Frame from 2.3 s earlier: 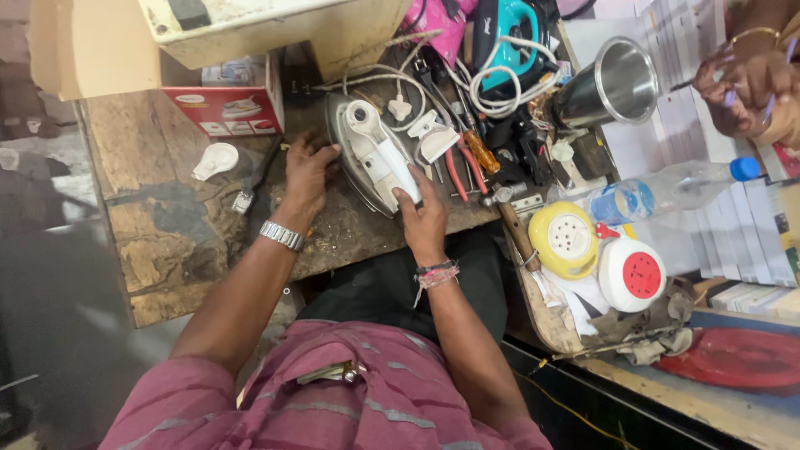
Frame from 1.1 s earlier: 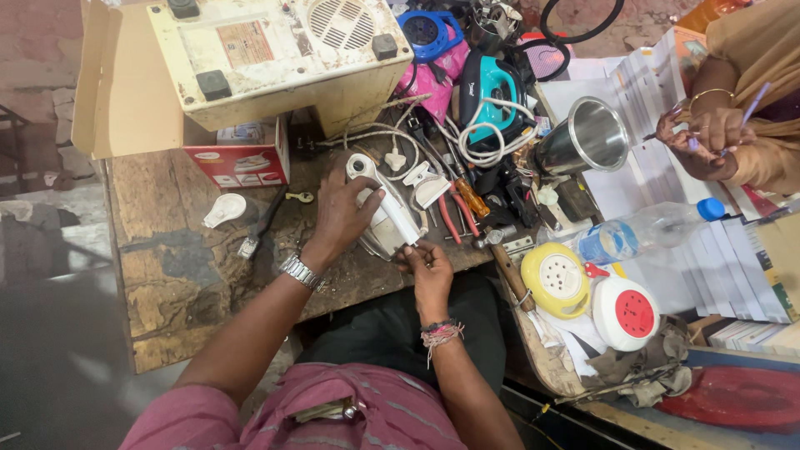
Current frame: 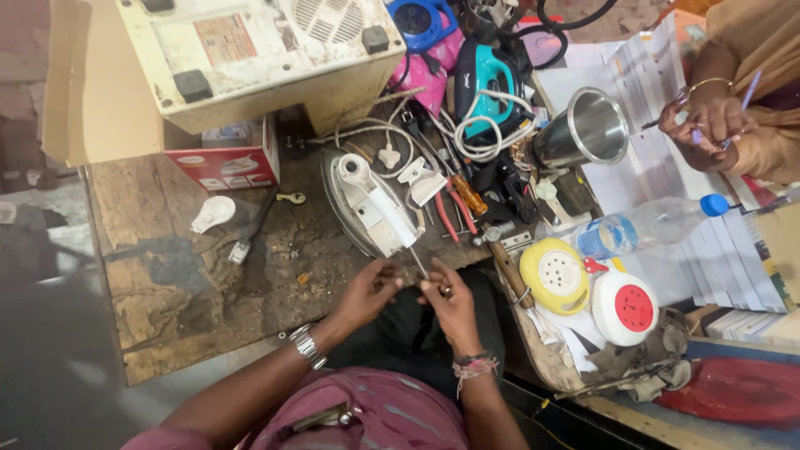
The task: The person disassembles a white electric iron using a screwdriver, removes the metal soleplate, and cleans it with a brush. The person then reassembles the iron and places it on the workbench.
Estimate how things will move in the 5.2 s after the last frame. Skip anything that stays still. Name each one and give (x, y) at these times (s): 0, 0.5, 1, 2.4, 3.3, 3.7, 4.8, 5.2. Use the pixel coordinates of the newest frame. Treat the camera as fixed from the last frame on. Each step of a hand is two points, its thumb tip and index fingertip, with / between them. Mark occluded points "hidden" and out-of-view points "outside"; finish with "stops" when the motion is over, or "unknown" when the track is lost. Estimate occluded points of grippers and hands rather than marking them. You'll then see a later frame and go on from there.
left hand: (401, 282)/(402, 262) (410, 294)/(412, 288) (402, 270)/(401, 257) (398, 247)/(402, 217) (385, 219)/(371, 181) (376, 197)/(366, 176) (397, 275)/(383, 233) (396, 274)/(386, 235)
right hand: (425, 285)/(431, 262) (428, 274)/(424, 273) (425, 267)/(432, 265) (427, 269)/(433, 273) (410, 246)/(406, 243) (408, 245)/(410, 240) (428, 270)/(437, 265) (432, 271)/(440, 267)

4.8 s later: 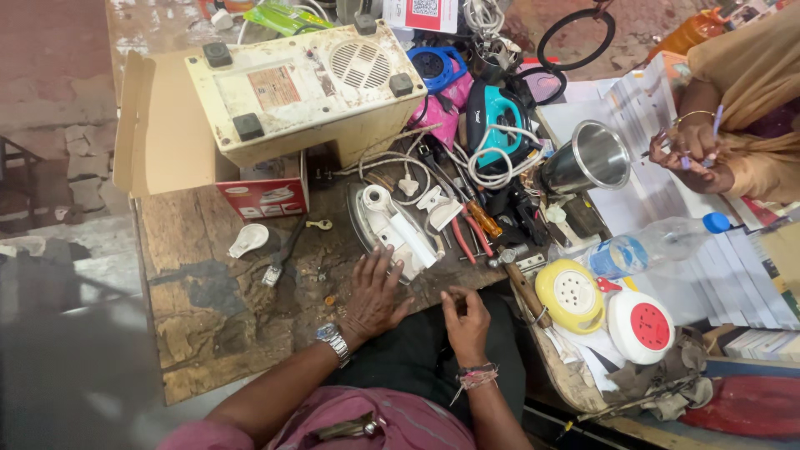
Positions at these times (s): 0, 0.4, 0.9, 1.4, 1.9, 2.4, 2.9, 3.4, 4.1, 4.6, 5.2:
white electric iron: (392, 231) (392, 231) (392, 231) (392, 231) (392, 231) (389, 225) (390, 213) (391, 198) (393, 199) stops
left hand: (414, 300)/(401, 258) (413, 298)/(404, 259) (412, 296)/(405, 260) (409, 291)/(401, 254) (410, 286)/(392, 245) (424, 274)/(410, 230) (427, 244)/(418, 221) (385, 159)/(381, 148) (383, 160)/(378, 153) (391, 164)/(387, 155) (391, 175)/(384, 161)
right hand: (444, 294)/(453, 289) (448, 295)/(456, 290) (454, 301)/(461, 297) (447, 287)/(458, 281) (457, 230)/(466, 218) (446, 232)/(451, 223) (456, 227)/(461, 217) (419, 249)/(425, 235) (428, 228)/(435, 214) (413, 193)/(410, 171) (435, 214)/(418, 201)

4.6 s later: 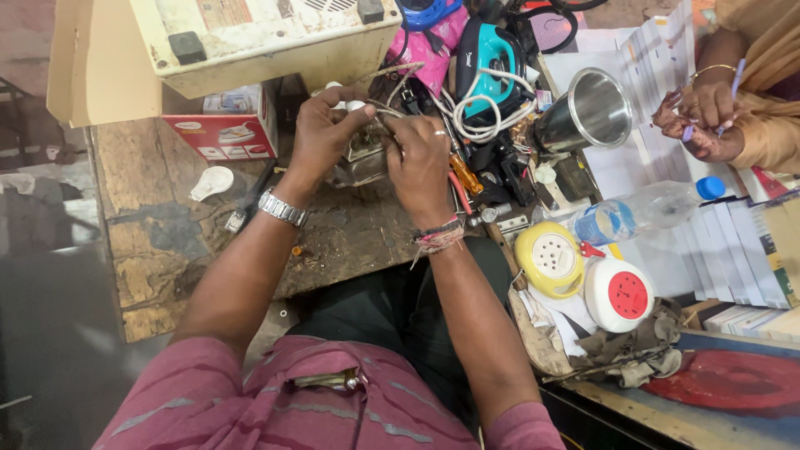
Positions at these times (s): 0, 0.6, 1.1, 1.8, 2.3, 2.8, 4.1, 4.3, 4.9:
orange-handled screwdriver: (461, 169) (461, 169) (461, 169) (458, 169) (476, 161) (456, 194) (414, 193) (406, 194) (388, 156)
left hand: (370, 110)/(367, 99) (369, 122)/(364, 106) (359, 113)/(352, 100) (342, 110)/(337, 95) (352, 107)/(350, 95) (358, 107)/(354, 93) stops
right hand: (391, 142)/(388, 118) (415, 167)/(396, 151) (412, 176)/(414, 160) (469, 183)/(472, 170) (477, 169)/(491, 155) (480, 218)/(516, 198) (437, 223)/(445, 223) (420, 230)/(425, 235) (413, 166)/(400, 147)

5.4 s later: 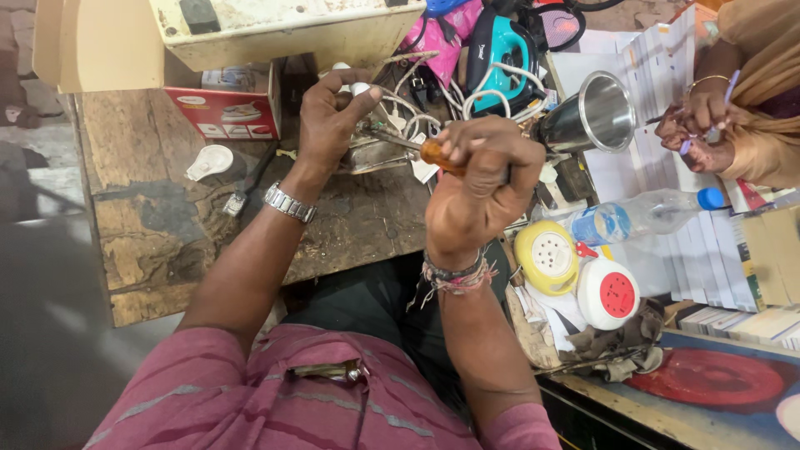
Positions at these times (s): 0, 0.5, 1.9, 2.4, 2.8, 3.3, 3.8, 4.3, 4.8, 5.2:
orange-handled screwdriver: (432, 151) (447, 161) (422, 165) (412, 140) (430, 142) (420, 145) (428, 154) (445, 149) (469, 163) (452, 167)
right hand: (491, 159)/(484, 151) (523, 186)/(501, 174) (362, 163)/(384, 171) (389, 180)/(412, 99) (407, 163)/(438, 88) (425, 136)/(440, 116) (438, 170)/(418, 129) (444, 168)/(473, 122) (487, 185)/(515, 167) (461, 186)/(484, 167)

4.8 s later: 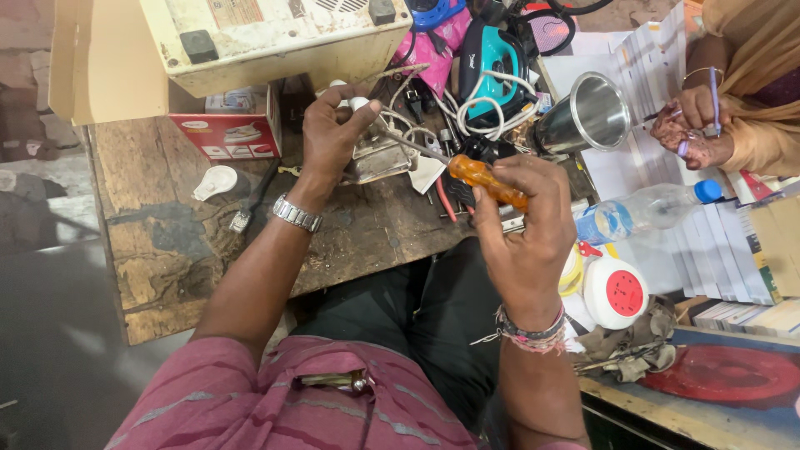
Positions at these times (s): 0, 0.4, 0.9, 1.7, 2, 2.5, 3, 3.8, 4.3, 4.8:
orange-handled screwdriver: (461, 169) (445, 174) (419, 163) (421, 154) (434, 160) (421, 164) (434, 159) (429, 160) (434, 158) (424, 157)
right hand: (481, 189)/(506, 170) (456, 191)/(475, 172) (423, 178)/(431, 158) (429, 160)/(444, 147) (426, 189)/(461, 119) (422, 177)/(429, 158) (434, 195)/(418, 151) (432, 187)/(430, 145) (431, 173)/(464, 127) (435, 173)/(427, 145)

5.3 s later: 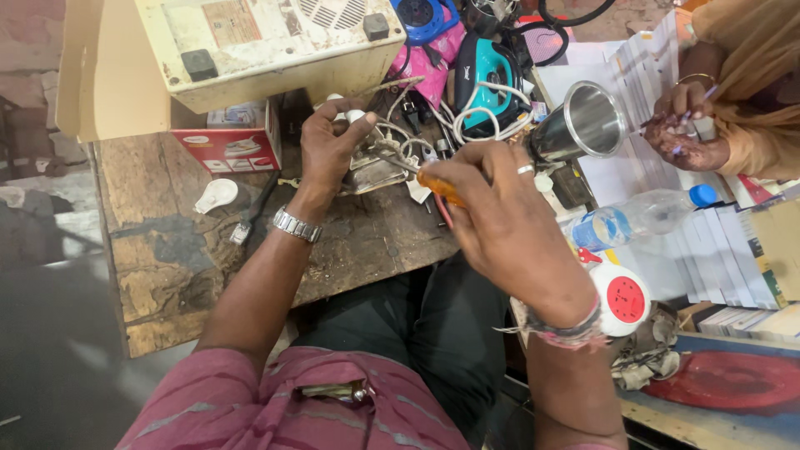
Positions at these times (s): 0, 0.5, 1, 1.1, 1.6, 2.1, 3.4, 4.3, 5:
orange-handled screwdriver: (431, 180) (438, 173) (445, 174) (457, 178) (463, 180) (458, 178) (440, 171) (445, 177) (452, 169)
right hand: (442, 211)/(428, 169) (437, 195)/(465, 138) (451, 185)/(469, 150) (469, 185)/(489, 162) (476, 185)/(499, 175) (475, 175)/(500, 172) (452, 204)/(451, 176) (461, 208)/(447, 165) (473, 194)/(468, 158)

